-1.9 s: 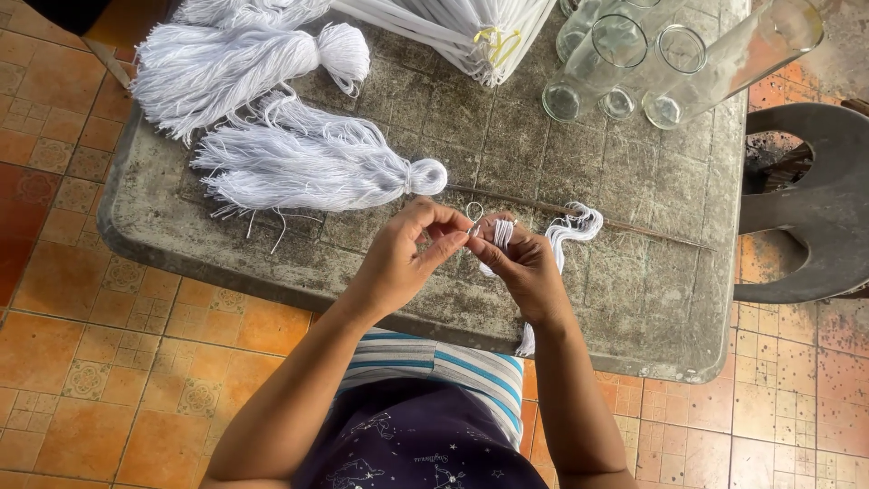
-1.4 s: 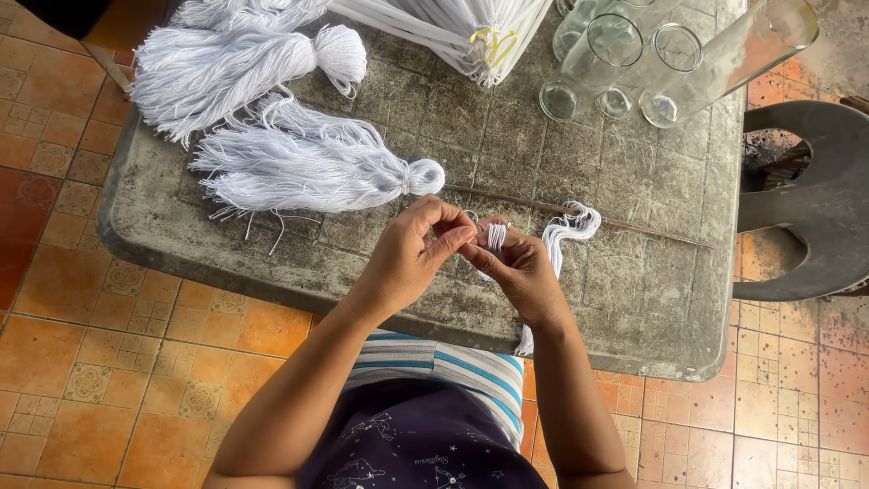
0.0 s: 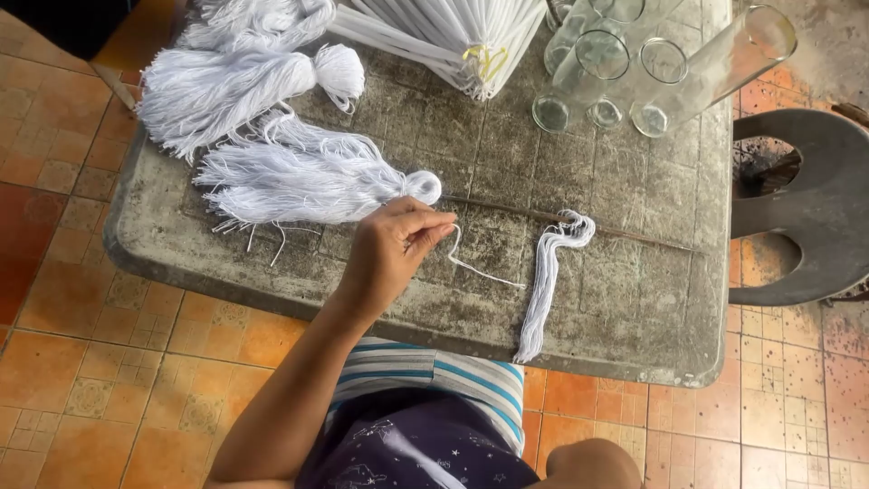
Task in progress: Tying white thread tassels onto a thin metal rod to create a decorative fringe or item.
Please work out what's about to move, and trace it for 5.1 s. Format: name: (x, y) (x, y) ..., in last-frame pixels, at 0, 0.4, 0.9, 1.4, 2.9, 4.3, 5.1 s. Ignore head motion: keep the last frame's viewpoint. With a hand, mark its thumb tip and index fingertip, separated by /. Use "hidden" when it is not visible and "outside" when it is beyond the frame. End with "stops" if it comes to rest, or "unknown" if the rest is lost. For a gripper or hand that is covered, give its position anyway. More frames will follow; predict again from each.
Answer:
small bunch of white threads: (421, 459) (514, 371) (497, 249) (511, 239) (504, 249) (487, 250) (493, 250)
single white thread: (471, 268) (468, 283) (476, 255) (453, 248) (483, 229) (466, 228) (462, 223)
left hand: (449, 229)/(455, 224) (457, 237)/(463, 232) (461, 237)/(461, 235) (486, 239)/(489, 232) (478, 219)/(475, 225) (458, 213)/(452, 216) (456, 210)/(432, 212)
right hand: (502, 418)/(493, 399) (491, 318)/(490, 314) (461, 224)/(465, 209) (492, 234)/(490, 233) (482, 231)/(486, 234) (483, 226)/(470, 229) (468, 228)/(467, 227)

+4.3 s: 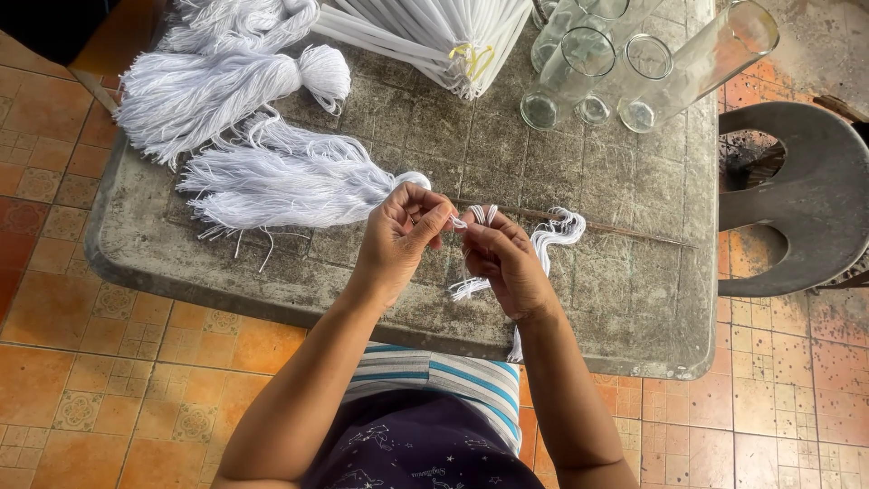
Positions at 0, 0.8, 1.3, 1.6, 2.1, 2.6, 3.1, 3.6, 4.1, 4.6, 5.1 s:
small bunch of white threads: (479, 244) (486, 245) (488, 246) (487, 246) (480, 244) (467, 255) (472, 248) (465, 249) (505, 250) (484, 233) (486, 234)
single white thread: (458, 223) (453, 218) (434, 260) (453, 257) (466, 250) (444, 276) hidden hidden hidden hidden hidden
left hand: (449, 208)/(443, 211) (448, 205)/(423, 207) (453, 212)/(426, 213) (452, 212)/(425, 212) (451, 218)/(428, 216) (451, 206)/(447, 206) (466, 232)/(467, 226) (429, 278)/(420, 299) (385, 253)/(372, 280) (411, 205)/(406, 200) (419, 213)/(423, 202)
right hand: (475, 221)/(461, 223) (460, 223)/(459, 222) (452, 230)/(453, 221) (458, 227)/(459, 228) (477, 214)/(473, 212) (469, 229)/(473, 244) (483, 205)/(440, 202) (518, 187)/(483, 181) (608, 176)/(587, 189) (435, 193)/(422, 202) (423, 201)/(424, 204)

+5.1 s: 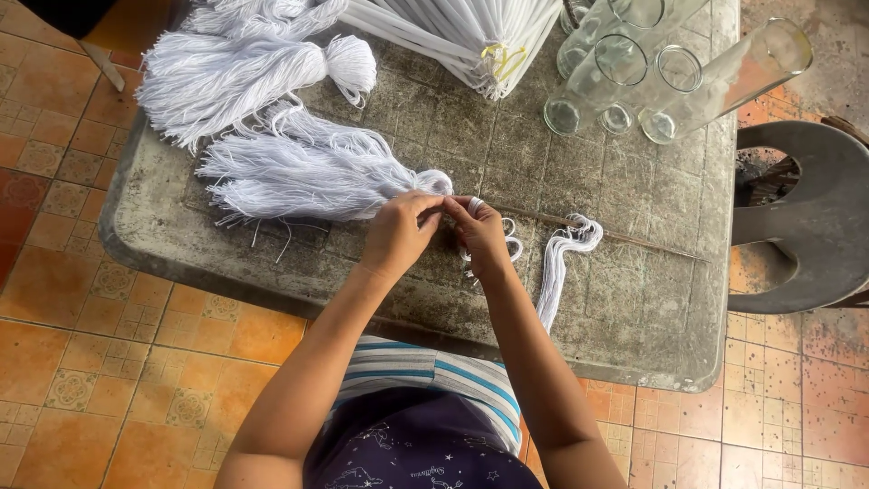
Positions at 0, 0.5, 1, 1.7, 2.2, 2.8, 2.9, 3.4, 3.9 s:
small bunch of white threads: (505, 238) (517, 243) (603, 275) (591, 250) (580, 247) (568, 247) (561, 244) (512, 240) (503, 249)
large knotted bundle of white threads: (312, 177) (310, 172) (292, 174) stops
single white thread: hidden (491, 183) (567, 234) (505, 231) (500, 229) (489, 230) (487, 229) (545, 229) (483, 243)
left hand: (439, 213)/(444, 202) (417, 197)/(426, 174) (473, 201)/(502, 188) (380, 221)/(380, 217) (423, 222)/(418, 216) (419, 244)/(407, 237) (422, 242)/(410, 238) (456, 214)/(456, 210) (488, 235)/(483, 235)
right hand: (444, 201)/(444, 203) (543, 182)/(534, 190) (555, 271)/(556, 256) (601, 212)/(612, 216) (586, 207)/(595, 213) (558, 214)/(572, 215) (534, 227)/(550, 212) (472, 246)/(472, 249) (463, 254)/(467, 261)

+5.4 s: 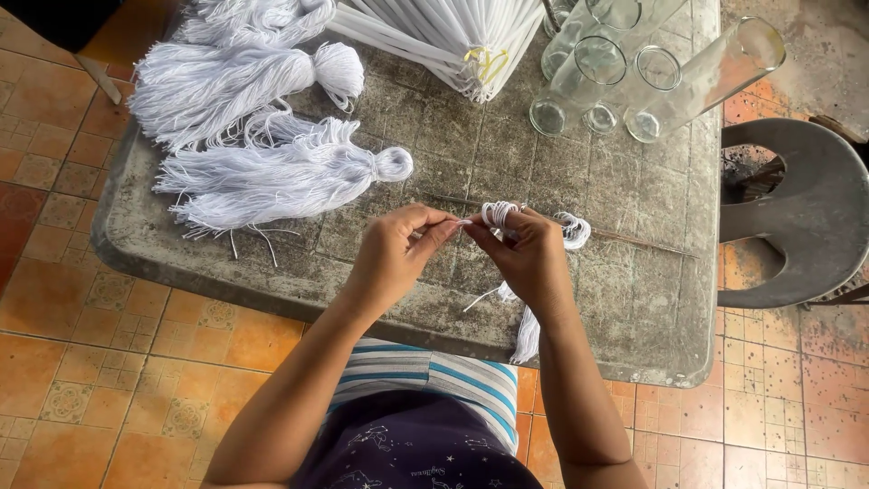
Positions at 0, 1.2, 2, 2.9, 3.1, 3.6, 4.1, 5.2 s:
small bunch of white threads: (500, 231) (496, 238) (494, 245) (491, 249) (486, 249) (484, 253) (481, 264) (505, 253)
single white thread: (463, 221) (432, 222) (482, 223) (479, 225) (477, 223) (490, 223) (471, 230) (471, 249)
left hand: (452, 228)/(457, 226) (473, 230)/(464, 217) (478, 219)/(477, 217) (478, 230)/(471, 229) (471, 230)/(469, 229) (481, 223)/(488, 214) (468, 216)/(467, 217) (470, 210)/(464, 197)
right hand: (470, 229)/(474, 220) (478, 233)/(484, 231) (493, 222)/(495, 224) (486, 225)/(491, 229) (483, 225)/(482, 230) (494, 216)/(485, 223) (489, 219)/(483, 231) (496, 211)/(485, 201)

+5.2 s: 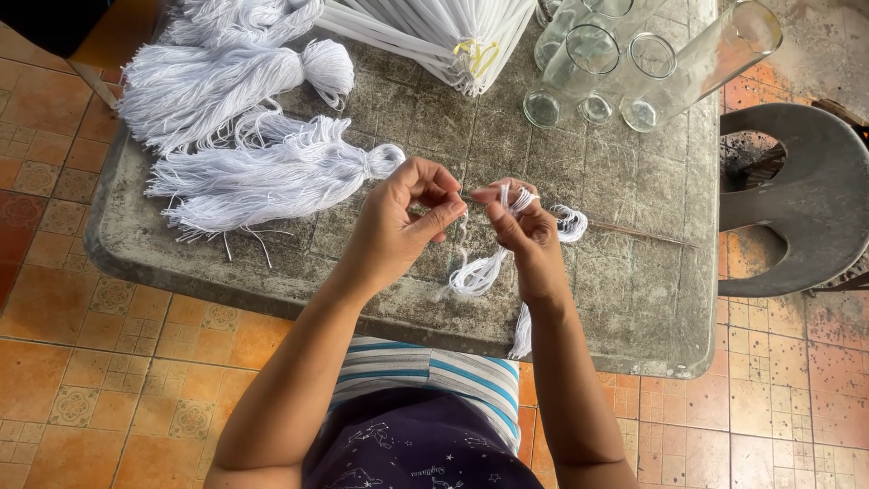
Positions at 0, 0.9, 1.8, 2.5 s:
small bunch of white threads: (497, 247) (460, 251) (486, 237) (573, 436)
single white thread: (462, 244) (463, 202) hidden hidden
left hand: (460, 205)/(454, 192) (452, 198)/(461, 186) (424, 274)/(424, 285) (497, 210)/(505, 195)
right hand: (487, 205)/(476, 195) (474, 216)/(485, 243) (529, 200)/(512, 221) (582, 447)/(587, 445)

